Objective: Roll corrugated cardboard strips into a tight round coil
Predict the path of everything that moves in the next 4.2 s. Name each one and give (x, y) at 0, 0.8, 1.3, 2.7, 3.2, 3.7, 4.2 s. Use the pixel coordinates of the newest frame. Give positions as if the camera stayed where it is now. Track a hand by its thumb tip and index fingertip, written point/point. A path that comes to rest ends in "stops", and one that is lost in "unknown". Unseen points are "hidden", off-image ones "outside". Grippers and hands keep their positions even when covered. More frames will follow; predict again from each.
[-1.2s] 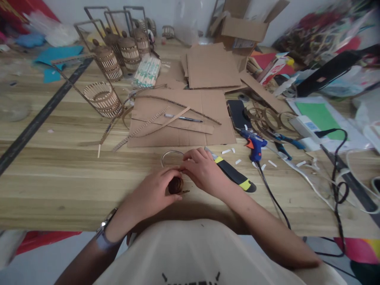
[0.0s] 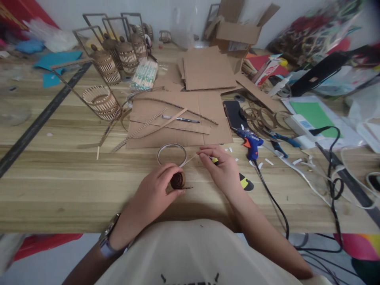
small piece of white tape: (190, 159) (189, 166) (198, 166) (189, 176) (188, 176) stops
right hand: (203, 153)/(197, 154) (195, 163)/(193, 167) (202, 163)/(203, 165) (188, 178)/(192, 176) (186, 181)/(186, 172) (185, 184)/(185, 178) (189, 181)/(187, 171)

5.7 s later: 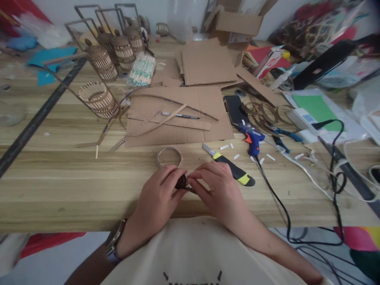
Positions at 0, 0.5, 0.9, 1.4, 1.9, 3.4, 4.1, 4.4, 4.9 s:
rolled corrugated cardboard coil: (182, 182) (182, 183) (181, 181) (184, 182) (185, 183) (181, 171) (168, 164) (168, 171) (175, 191)
left hand: (183, 180)/(186, 173) (182, 182)/(186, 172) (179, 182)/(186, 171) (177, 183)/(189, 168) (178, 185)/(190, 167) (183, 173)/(183, 164) (174, 160)/(175, 167) (177, 169)/(173, 175) (181, 194)/(181, 193)
right hand: (189, 175)/(189, 182) (191, 174)/(190, 181) (192, 176)/(190, 180) (195, 176)/(193, 182) (235, 152)/(234, 154) (185, 176)/(185, 181) (194, 196)/(189, 201) (201, 196)/(191, 198) (198, 188)/(193, 194)

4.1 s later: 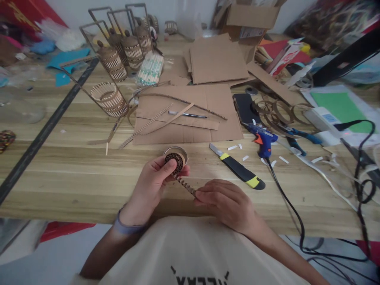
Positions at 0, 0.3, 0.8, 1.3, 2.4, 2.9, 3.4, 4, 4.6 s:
rolled corrugated cardboard coil: (174, 163) (174, 170) (180, 190) (183, 196) (186, 187) (185, 186) (168, 172) (149, 139) (172, 180)
corrugated cardboard strip: (179, 114) (179, 114) (179, 114) (179, 114) (179, 114) (179, 114) (179, 114) (170, 118) (192, 161)
left hand: (181, 159)/(181, 166) (183, 168)/(179, 174) (187, 194)/(187, 193) (190, 201)/(184, 204) (183, 174)/(193, 174) (185, 189)/(187, 191) (168, 169)/(171, 169) (149, 138)/(151, 139) (170, 182)/(178, 175)
right hand: (200, 197)/(195, 201) (207, 196)/(196, 198) (204, 188)/(199, 194) (202, 191)/(198, 199) (186, 190)/(183, 181) (189, 187)/(189, 184) (183, 183)/(182, 171) (190, 181)/(184, 179) (201, 157)/(196, 151)

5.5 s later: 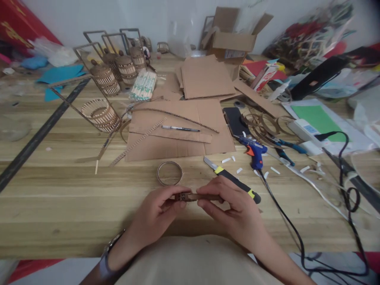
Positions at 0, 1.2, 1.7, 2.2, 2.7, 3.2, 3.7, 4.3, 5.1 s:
rolled corrugated cardboard coil: (181, 197) (182, 200) (184, 201) (185, 201) (187, 200) (188, 203) (182, 210) (180, 208) (183, 201)
corrugated cardboard strip: (209, 197) (223, 201) (215, 197) (218, 188) (220, 182) (218, 179) (204, 178) (209, 182) (212, 177)
left hand: (184, 200)/(192, 191) (191, 204)/(195, 194) (187, 198)/(194, 197) (183, 199)/(189, 187) (194, 221)/(189, 182) (191, 230)/(192, 181) (197, 231)/(191, 177) (197, 223)/(190, 177) (195, 213)/(190, 176)
right hand: (199, 198)/(194, 194) (197, 202)/(190, 200) (197, 205)/(191, 199) (198, 203)/(193, 199) (202, 209)/(194, 207) (204, 207)/(196, 207) (202, 210)/(191, 207) (198, 209)/(190, 206) (199, 202)/(193, 200)

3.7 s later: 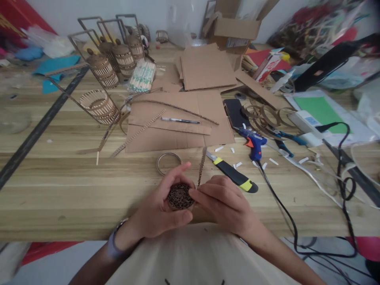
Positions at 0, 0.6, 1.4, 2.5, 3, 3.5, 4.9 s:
rolled corrugated cardboard coil: (180, 196) (179, 194) (182, 188) (185, 192) (173, 191) (169, 196) (174, 197)
corrugated cardboard strip: (202, 166) (207, 170) (210, 166) (247, 202) (211, 182) (209, 187) (222, 197)
left hand: (194, 214)/(190, 165) (194, 207)/(189, 166) (192, 199)/(189, 165) (190, 202)/(190, 178) (177, 198)/(180, 180) (172, 204)/(177, 185) (172, 201)/(180, 183)
right hand: (199, 196)/(189, 192) (196, 194)/(188, 191) (197, 189)/(191, 186) (195, 182)/(190, 179) (184, 175)/(180, 177) (177, 173)/(174, 173) (191, 167)/(182, 170)

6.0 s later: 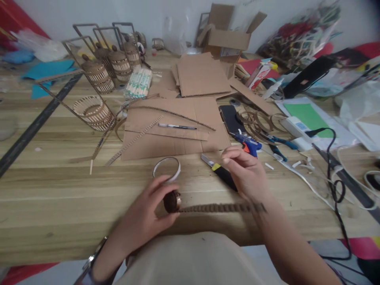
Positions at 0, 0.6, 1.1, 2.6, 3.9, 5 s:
rolled corrugated cardboard coil: (172, 202) (177, 198) (178, 201) (178, 202) (178, 201) (186, 185)
thin roll of double-sided tape: (167, 169) (176, 188) (176, 188) (176, 188) (176, 188) hidden
corrugated cardboard strip: (222, 208) (239, 213) (248, 230) (235, 254) (236, 252) (231, 237)
small piece of white tape: (224, 161) (189, 187) (185, 191) (183, 192) (182, 195) (190, 178)
left hand: (169, 211)/(178, 191) (178, 203)/(183, 186) (178, 204)/(184, 191) (176, 205)/(172, 215) (174, 202)/(183, 189) (185, 187)/(189, 173)
right hand: (217, 160)/(219, 161) (191, 183)/(190, 182) (185, 192)/(185, 187) (183, 200)/(183, 188) (184, 201)/(186, 200) (197, 180)/(192, 183)

